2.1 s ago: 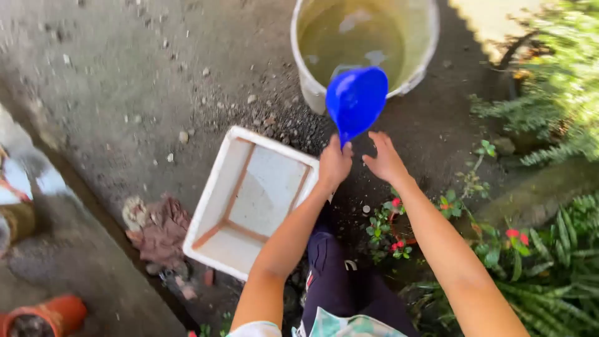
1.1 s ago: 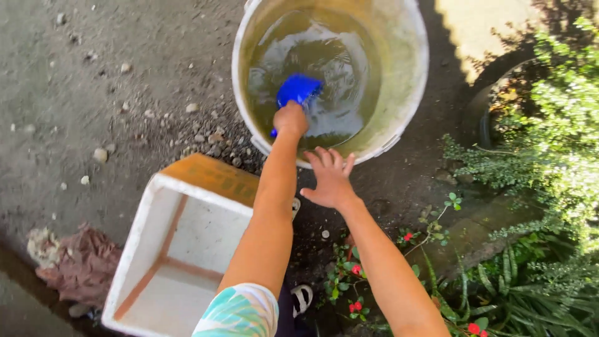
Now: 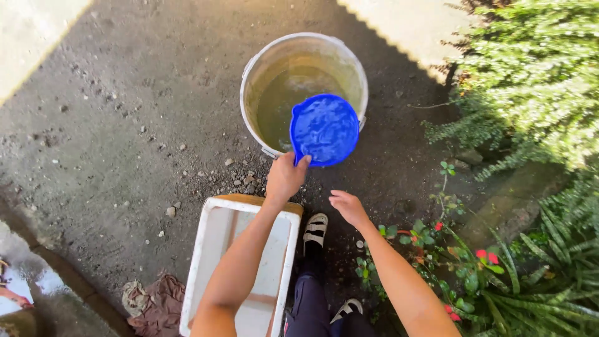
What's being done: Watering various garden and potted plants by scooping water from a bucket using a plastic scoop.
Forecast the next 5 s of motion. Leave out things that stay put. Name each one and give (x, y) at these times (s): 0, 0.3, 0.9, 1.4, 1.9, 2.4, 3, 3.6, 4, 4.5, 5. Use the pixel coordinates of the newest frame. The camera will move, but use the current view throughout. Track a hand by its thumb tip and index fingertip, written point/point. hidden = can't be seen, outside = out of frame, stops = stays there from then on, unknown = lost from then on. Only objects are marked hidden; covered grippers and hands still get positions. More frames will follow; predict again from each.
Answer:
blue plastic scoop: (323, 132) (349, 187) outside outside outside outside outside outside (393, 327) (453, 288) (460, 314)
left hand: (306, 156)/(301, 169) (334, 223)/(331, 230) outside outside outside outside outside outside outside (436, 326)/(432, 321) outside
right hand: (329, 202)/(329, 191) (379, 230)/(379, 217) (530, 335)/(502, 307) outside outside outside outside/(370, 329) outside outside outside outside

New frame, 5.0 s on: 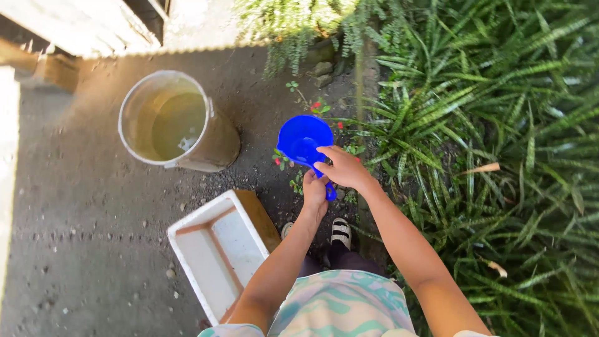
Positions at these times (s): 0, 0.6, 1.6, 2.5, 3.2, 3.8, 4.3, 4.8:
blue plastic scoop: (305, 142) (232, 169) (174, 129) (194, 122) (156, 108) (241, 127) (300, 141) (297, 148)
left hand: (326, 175)/(320, 168) (264, 189)/(256, 186) (184, 143)/(187, 144) (191, 133)/(196, 142) (159, 127)/(167, 137) (237, 154)/(236, 159) (306, 156)/(307, 148) (282, 187)/(280, 193)
right hand: (316, 165)/(316, 151) (259, 164)/(258, 153) (201, 134)/(203, 125) (206, 144)/(201, 132) (191, 122)/(200, 118) (263, 129)/(263, 129) (320, 155)/(319, 156) (317, 159)/(317, 154)

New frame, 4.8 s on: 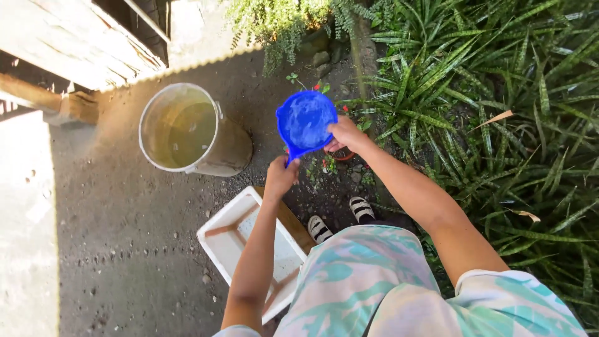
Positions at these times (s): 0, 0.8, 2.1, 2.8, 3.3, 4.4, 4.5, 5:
blue plastic scoop: (306, 123) (336, 101) (379, 87) (366, 124) (436, 70) (272, 107) (251, 119) (216, 160)
left hand: (297, 161)/(297, 168) (341, 118)/(345, 122) (386, 109)/(388, 116) (359, 160)/(360, 156) (422, 115)/(423, 105) (304, 147)/(298, 145) (293, 153)/(284, 152) (241, 169)/(244, 167)
right hand: (327, 130)/(326, 127) (341, 102)/(344, 93) (381, 94)/(390, 84) (376, 136)/(373, 131) (443, 91)/(432, 87) (315, 111)/(312, 106) (295, 117)/(290, 112) (240, 130)/(237, 130)

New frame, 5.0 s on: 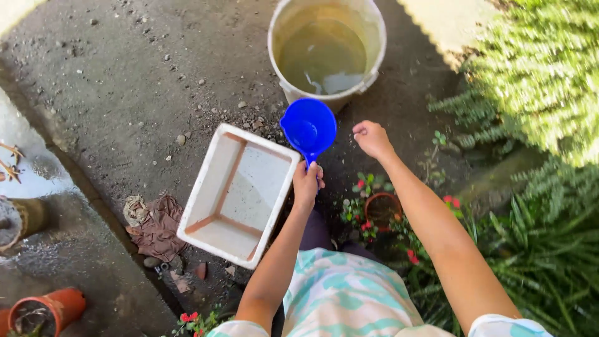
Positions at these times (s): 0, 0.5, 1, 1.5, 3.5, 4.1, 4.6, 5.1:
blue plastic scoop: (309, 128) (311, 79) (307, 54) (329, 78) outside (435, 181) outside outside
left hand: (314, 164)/(317, 163) (308, 117)/(304, 110) (299, 72)/(298, 72) (321, 87)/(312, 94) outside (397, 203)/(395, 205) outside outside
right hand: (355, 137)/(353, 130) (332, 97)/(333, 92) (333, 108)/(337, 102) (330, 110)/(335, 103) unknown

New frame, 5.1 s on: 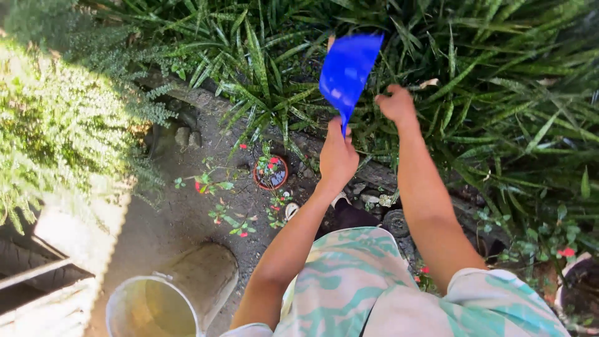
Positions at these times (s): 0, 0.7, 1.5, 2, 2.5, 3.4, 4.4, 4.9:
blue plastic scoop: (348, 75) (217, 198) (175, 333) (179, 303) (193, 268) (147, 307) (286, 160) (437, 135)
left hand: (344, 138)/(340, 118) (256, 223)/(248, 219) (196, 324)/(196, 324) (190, 304)/(191, 307) (202, 278)/(210, 280) (159, 321)/(175, 321) (290, 195)/(294, 211) (406, 177)/(408, 179)
right hand: (377, 90)/(386, 84) (236, 180)/(226, 168) (196, 295)/(184, 298) (198, 301)/(193, 292) (206, 297)/(202, 286) (224, 261)/(219, 255) (332, 142)/(332, 131) (453, 126)/(441, 113)

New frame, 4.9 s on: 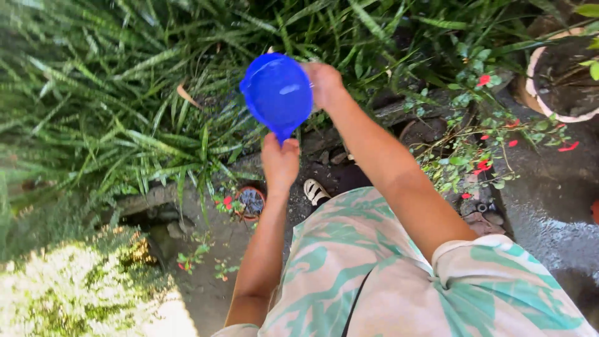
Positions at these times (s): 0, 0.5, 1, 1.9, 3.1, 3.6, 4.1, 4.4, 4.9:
blue plastic scoop: (277, 95) outside (315, 60) outside outside (290, 83) (233, 159) (205, 231) outside
left hand: (286, 141)/(291, 141) outside (331, 114)/(330, 107) outside (373, 24)/(352, 16) (330, 121)/(318, 119) (280, 177)/(269, 179) (249, 232)/(243, 236) (233, 325)/(235, 325)
right hand: (305, 70)/(292, 67) outside (343, 42)/(338, 48) outside outside (320, 73)/(305, 55) (271, 117)/(242, 96) (239, 165)/(236, 162) (206, 283)/(199, 285)

